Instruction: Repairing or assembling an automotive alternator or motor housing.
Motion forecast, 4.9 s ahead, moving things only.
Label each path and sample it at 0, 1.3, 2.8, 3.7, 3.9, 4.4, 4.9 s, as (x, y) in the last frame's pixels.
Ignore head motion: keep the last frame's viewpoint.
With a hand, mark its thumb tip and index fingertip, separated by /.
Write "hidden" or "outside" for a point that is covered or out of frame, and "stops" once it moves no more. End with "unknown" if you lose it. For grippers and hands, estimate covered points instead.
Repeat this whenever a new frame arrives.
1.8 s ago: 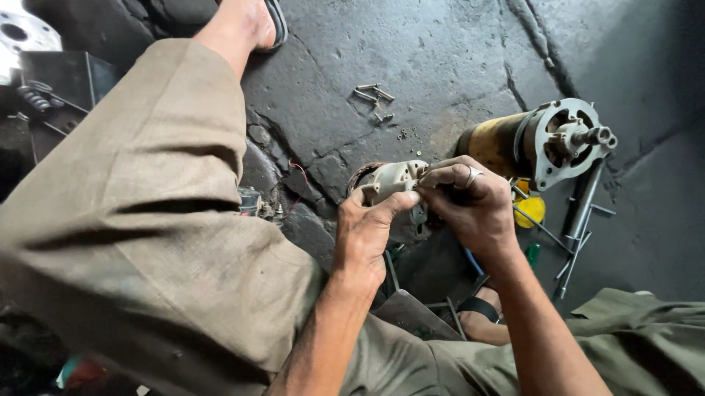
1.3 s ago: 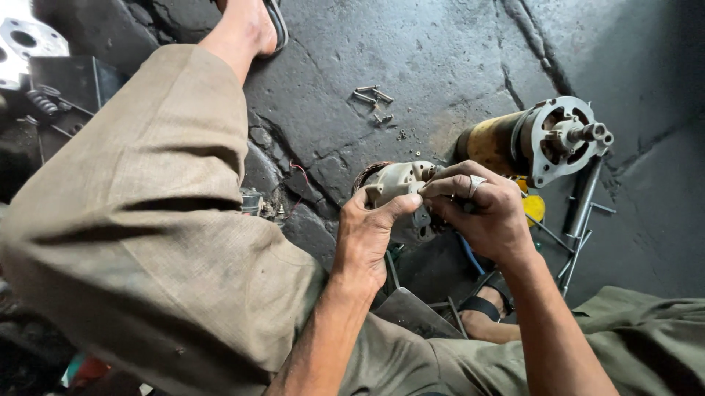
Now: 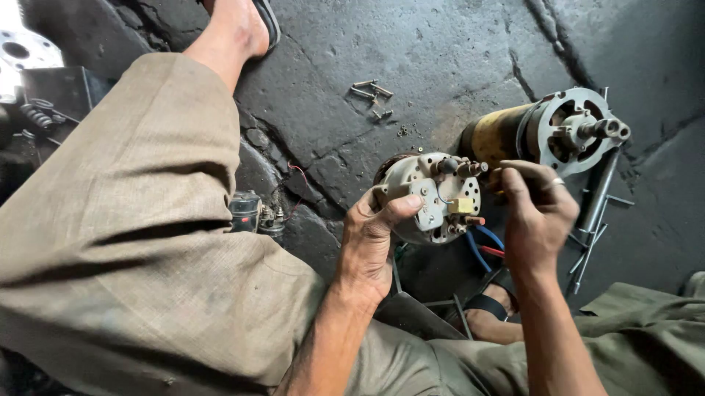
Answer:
grey alternator end housing: (427, 197) (391, 174) (410, 189) (413, 194) stops
left hand: (414, 203)/(414, 185) (378, 180)/(374, 157) (430, 206)/(413, 182) (437, 213)/(420, 192) stops
right hand: (507, 173)/(501, 166) (433, 203)/(433, 194) (446, 198)/(445, 186) (445, 207)/(445, 192) (446, 205)/(445, 192) (447, 202)/(451, 190) (453, 201)/(451, 192)

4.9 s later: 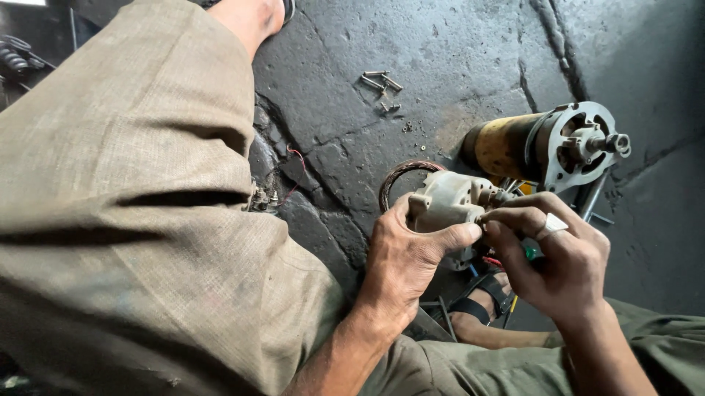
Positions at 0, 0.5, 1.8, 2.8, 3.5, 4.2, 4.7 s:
grey alternator end housing: (452, 207) (454, 208) (457, 191) (501, 208) (505, 212) (512, 224) (514, 229)
blue-handled pliers: (473, 270) (473, 270) (480, 231) (632, 267) (631, 264) (632, 304) (649, 296)
left hand: (477, 231)/(455, 204) (479, 233)/(459, 204) (475, 204)/(453, 172) (538, 234)/(512, 200) (534, 235)/(514, 211) (529, 231)/(520, 209) (493, 203)/(511, 209)
right hand: (488, 220)/(489, 210) (490, 224)/(494, 214) (473, 253)/(481, 236) (679, 306)/(676, 248) (690, 290)/(685, 246) (642, 360)/(628, 319) unknown

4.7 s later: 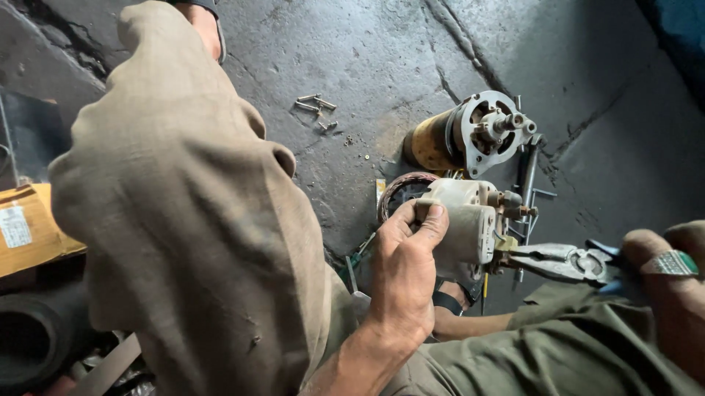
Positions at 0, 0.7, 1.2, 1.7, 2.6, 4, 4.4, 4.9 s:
grey alternator end housing: (463, 223) (482, 231) (492, 234) (317, 172) (417, 225) (422, 240) (444, 239) (451, 249)
blue-handled pliers: (598, 254) (616, 241) (478, 221) (383, 208) hidden hidden hidden hidden
left hand: (440, 205)/(457, 206) (459, 210)/(478, 211) (452, 206)/(475, 207) (263, 176)/(289, 157) (353, 206)/(386, 199) (420, 285)/(412, 225) (420, 295)/(428, 229) (421, 293)/(433, 249)

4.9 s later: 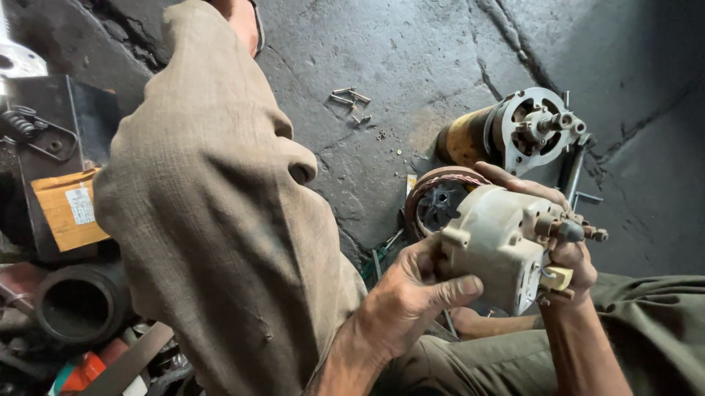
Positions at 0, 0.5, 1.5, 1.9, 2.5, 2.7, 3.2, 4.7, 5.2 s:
grey alternator end housing: (504, 247) (489, 244) (331, 178) (337, 194) (370, 193) (358, 191) (358, 189) (350, 186) (353, 183)
left hand: (474, 288)/(484, 247) (472, 274)/(478, 240) (283, 201)/(297, 181) (290, 217)/(303, 198) (328, 199)/(346, 184) (318, 202)/(334, 187) (310, 201)/(326, 188) (312, 195)/(328, 180) (315, 192)/(329, 176)
right hand: (567, 248)/(515, 182) (546, 252)/(503, 185) (407, 194)/(405, 189) (402, 184)/(404, 179) (425, 195)/(426, 191) (440, 194)/(443, 193) (446, 186)/(451, 179) (453, 176)/(456, 180) (452, 178)/(457, 181)

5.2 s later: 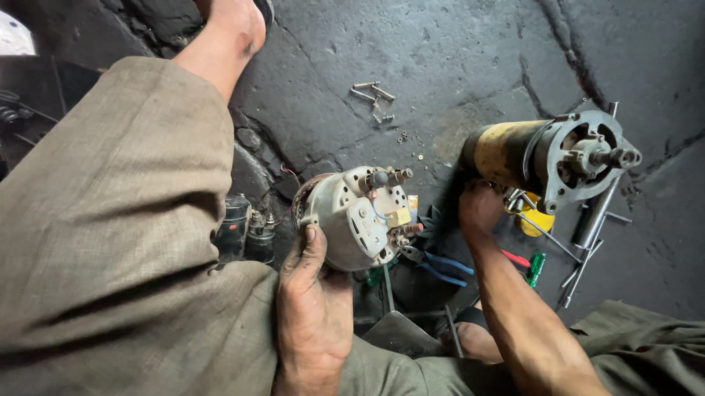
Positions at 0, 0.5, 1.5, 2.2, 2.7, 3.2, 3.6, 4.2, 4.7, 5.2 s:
grey alternator end housing: (357, 218) (369, 215) (363, 214) (398, 223) (405, 265) (393, 283) (405, 287) (412, 294) (491, 327) (484, 321)
left hand: (309, 228)/(329, 202) (314, 229)/(337, 203) (314, 229)/(336, 205) (341, 234)/(364, 214) (351, 271)/(380, 254) (344, 285)/(377, 263) (350, 288)/(383, 269) (352, 297)/(389, 272) (409, 322)/(449, 276) outside/(453, 272)
right hand: (469, 183)/(474, 186) (464, 182)/(468, 181) (463, 180)/(469, 176) (474, 184)/(477, 179) (448, 268)/(450, 259) (436, 292)/(439, 283) (462, 309)/(460, 289) (498, 293)/(507, 288) (684, 270)/(623, 276) (656, 286)/(617, 283)

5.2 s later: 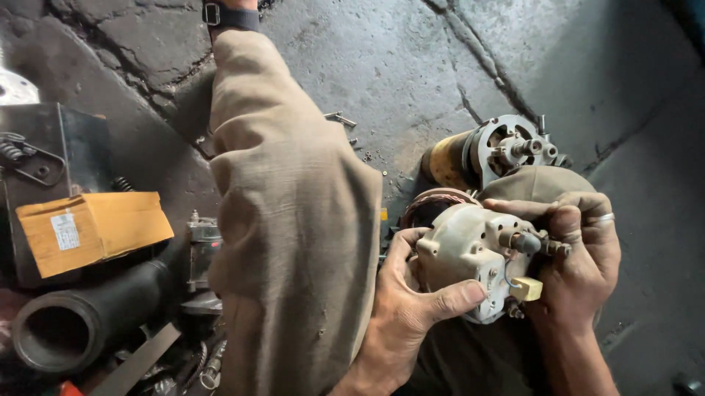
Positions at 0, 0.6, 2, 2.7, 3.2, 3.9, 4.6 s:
grey alternator end housing: (474, 260) (479, 260) (484, 250) (482, 252) (487, 253) (479, 256) (476, 254)
left hand: (476, 290)/(444, 234) (469, 274)/(469, 234) (464, 259)/(460, 239) (463, 259)/(455, 239) (465, 263)/(457, 244) (463, 263)/(454, 242) (459, 260)/(459, 244)
right hand: (576, 207)/(555, 215) (575, 201)/(550, 217) (531, 258)/(536, 249) (532, 260)/(541, 256) (532, 259)/(538, 253) (539, 267)/(538, 243) (519, 258)/(524, 251)

